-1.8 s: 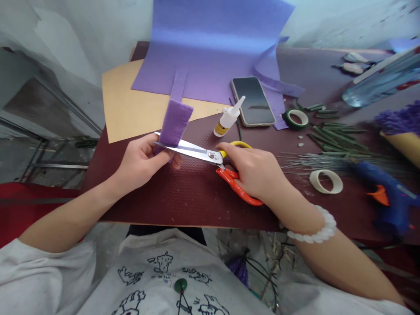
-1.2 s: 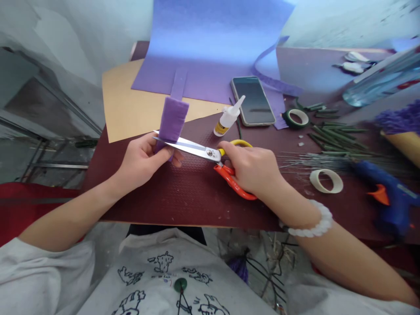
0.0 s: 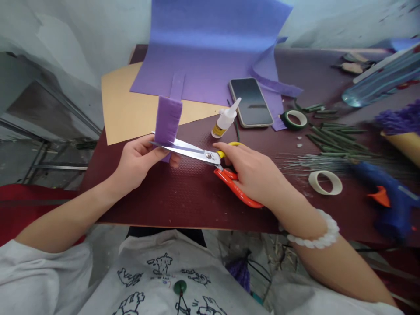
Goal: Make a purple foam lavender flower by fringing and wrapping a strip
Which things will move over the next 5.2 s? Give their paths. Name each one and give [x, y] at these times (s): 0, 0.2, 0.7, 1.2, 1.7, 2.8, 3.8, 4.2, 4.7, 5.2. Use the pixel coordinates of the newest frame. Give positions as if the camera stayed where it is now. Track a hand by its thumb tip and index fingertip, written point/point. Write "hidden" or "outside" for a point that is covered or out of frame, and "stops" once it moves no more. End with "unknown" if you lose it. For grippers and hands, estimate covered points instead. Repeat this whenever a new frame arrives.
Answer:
right hand: [216, 169]/[213, 148] [216, 168]/[213, 147] [217, 167]/[214, 148] [221, 164]/[216, 153] [222, 164]/[218, 155] [220, 168]/[216, 147] stops

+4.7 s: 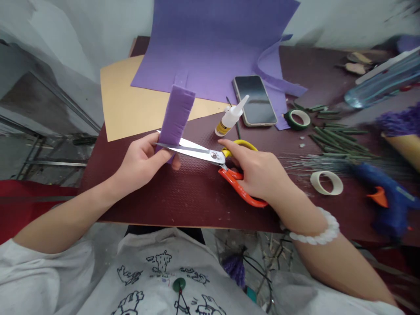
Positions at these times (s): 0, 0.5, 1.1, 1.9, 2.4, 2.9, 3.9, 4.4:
right hand: [223, 168]/[218, 142] [222, 168]/[219, 145] [225, 166]/[222, 151] [223, 165]/[220, 146] [219, 165]/[219, 143] [221, 165]/[219, 142] [220, 166]/[219, 142] [223, 162]/[222, 146]

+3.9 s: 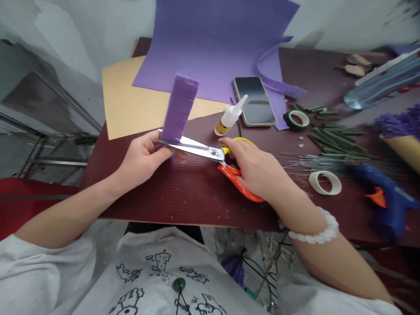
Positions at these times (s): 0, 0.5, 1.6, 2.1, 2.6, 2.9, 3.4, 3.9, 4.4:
folded purple foam strip with fringe: [178, 113] [176, 113] [175, 113] [181, 111] [172, 107] [176, 109] stops

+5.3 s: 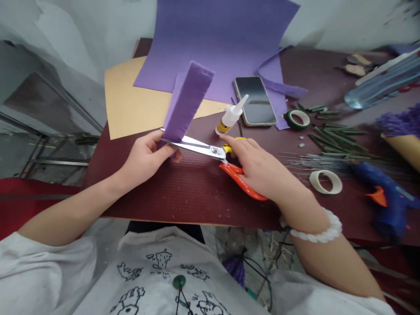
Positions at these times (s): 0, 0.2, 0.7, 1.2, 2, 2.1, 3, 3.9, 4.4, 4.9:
folded purple foam strip with fringe: [186, 105] [185, 103] [179, 99] [182, 106] [182, 104] [183, 102] [181, 107] [183, 104] [180, 106] [189, 97]
left hand: [180, 146]/[178, 152] [179, 149]/[180, 151] [181, 144]/[182, 143] [185, 148]/[185, 151] [181, 148]/[185, 152] [181, 146]/[185, 151] [182, 146]/[182, 147] [185, 151]/[188, 156] [183, 147]/[185, 152] [183, 149]/[183, 152]

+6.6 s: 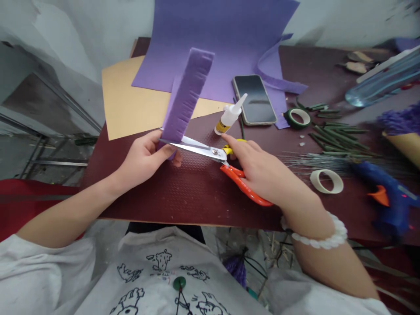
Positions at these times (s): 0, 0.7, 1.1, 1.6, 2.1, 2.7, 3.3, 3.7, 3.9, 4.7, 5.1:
folded purple foam strip with fringe: [187, 99] [179, 103] [183, 103] [178, 101] [176, 105] [177, 109] [182, 101] [182, 100] [182, 99] [181, 108] [179, 104]
left hand: [181, 146]/[180, 153] [182, 151]/[185, 155] [183, 154]/[186, 160] [180, 149]/[184, 152] [181, 151]/[184, 155] [181, 151]/[181, 155] [184, 152]/[186, 155] [184, 152]/[187, 156] [183, 153]/[185, 156] [182, 152]/[185, 158] [181, 148]/[181, 158]
right hand: [220, 165]/[221, 136] [220, 165]/[219, 141] [222, 164]/[221, 145] [220, 165]/[218, 140] [223, 162]/[221, 146] [220, 162]/[221, 142] [223, 164]/[220, 141] [223, 161]/[220, 143] [223, 161]/[221, 145] [226, 160]/[222, 147] [221, 163]/[220, 144]

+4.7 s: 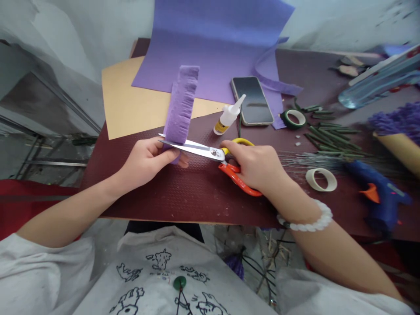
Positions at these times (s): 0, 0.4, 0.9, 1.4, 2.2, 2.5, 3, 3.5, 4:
folded purple foam strip with fringe: [182, 108] [180, 104] [175, 101] [176, 103] [179, 103] [175, 102] [179, 100] [176, 93] [177, 104]
right hand: [225, 159]/[221, 147] [220, 162]/[219, 144] [221, 164]/[218, 143] [226, 160]/[219, 146] [225, 159]/[223, 147] [220, 163]/[217, 141] [223, 158]/[220, 144] [221, 163]/[216, 138] [221, 159]/[220, 145]

